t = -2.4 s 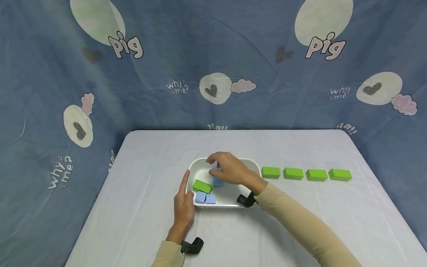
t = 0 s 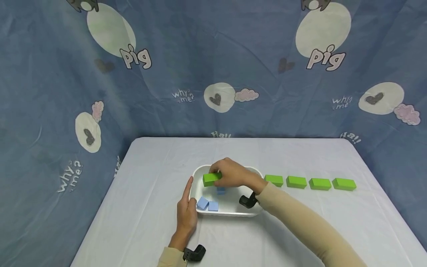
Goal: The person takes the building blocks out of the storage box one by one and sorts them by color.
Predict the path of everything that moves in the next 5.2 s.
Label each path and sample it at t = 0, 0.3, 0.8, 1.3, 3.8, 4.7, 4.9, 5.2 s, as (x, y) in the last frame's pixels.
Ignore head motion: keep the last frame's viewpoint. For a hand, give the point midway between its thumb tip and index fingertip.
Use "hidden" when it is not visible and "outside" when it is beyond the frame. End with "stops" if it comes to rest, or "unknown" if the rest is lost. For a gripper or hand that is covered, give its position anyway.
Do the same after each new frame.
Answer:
green rectangular block: (211, 179) (229, 168) (258, 159) (282, 156) hidden (365, 186) stops
right hand: (206, 180) (223, 169) (251, 160) (274, 157) unknown

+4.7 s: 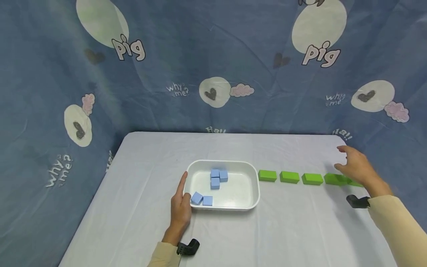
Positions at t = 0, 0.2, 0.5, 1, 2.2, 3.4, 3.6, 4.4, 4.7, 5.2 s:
light blue cube: (223, 176) (223, 176) (223, 176) (223, 176) (223, 176) (223, 175) (224, 175) (228, 169) (234, 165) (248, 165)
right hand: (328, 157) (312, 154) (291, 152) (261, 156) (225, 157) (214, 173) (214, 176) (218, 169) (224, 166) (238, 166)

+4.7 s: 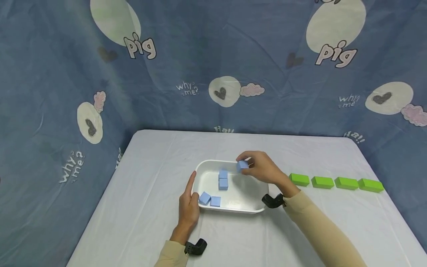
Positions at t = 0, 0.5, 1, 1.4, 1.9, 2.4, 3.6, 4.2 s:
light blue cube: (243, 166) (258, 166) (272, 173) (281, 181) (278, 189) (275, 195) stops
right hand: (232, 167) (248, 167) (262, 173) (270, 182) (269, 189) (265, 195) (269, 176) (253, 168)

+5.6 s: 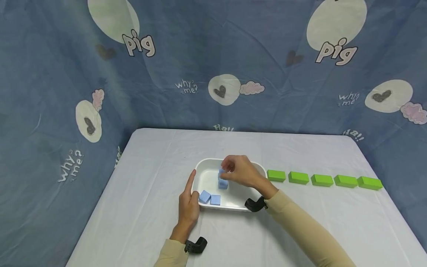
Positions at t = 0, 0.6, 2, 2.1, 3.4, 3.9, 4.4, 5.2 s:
light blue cube: (223, 183) (223, 184) (227, 177) (229, 176) (279, 173) (290, 177) (303, 184) (299, 196)
right hand: (215, 171) (216, 182) (221, 179) (223, 177) (270, 174) (281, 178) (294, 184) (291, 196)

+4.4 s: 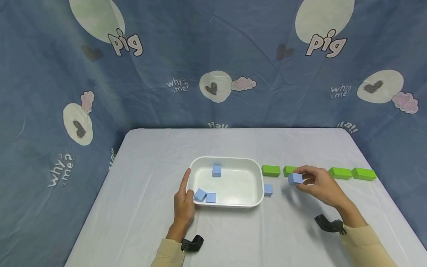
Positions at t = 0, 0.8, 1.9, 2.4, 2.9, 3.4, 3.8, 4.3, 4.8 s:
light blue cube: (296, 179) (292, 191) stops
right hand: (287, 179) (285, 191) (286, 181) (278, 171) (264, 160) (248, 155) (232, 153) (217, 151) (210, 157)

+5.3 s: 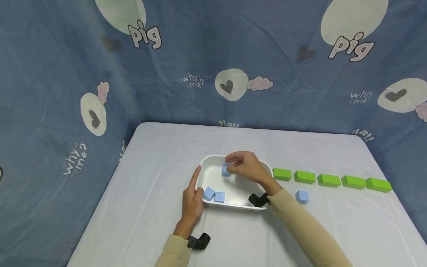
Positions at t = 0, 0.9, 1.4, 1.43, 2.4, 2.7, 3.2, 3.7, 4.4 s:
light blue cube: (226, 171) (228, 178) (227, 177) (227, 177) (248, 164) (262, 163) (289, 166) (313, 174) (336, 188)
right hand: (220, 164) (220, 180) (220, 177) (220, 177) (240, 166) (253, 166) (279, 168) (302, 174) (325, 188)

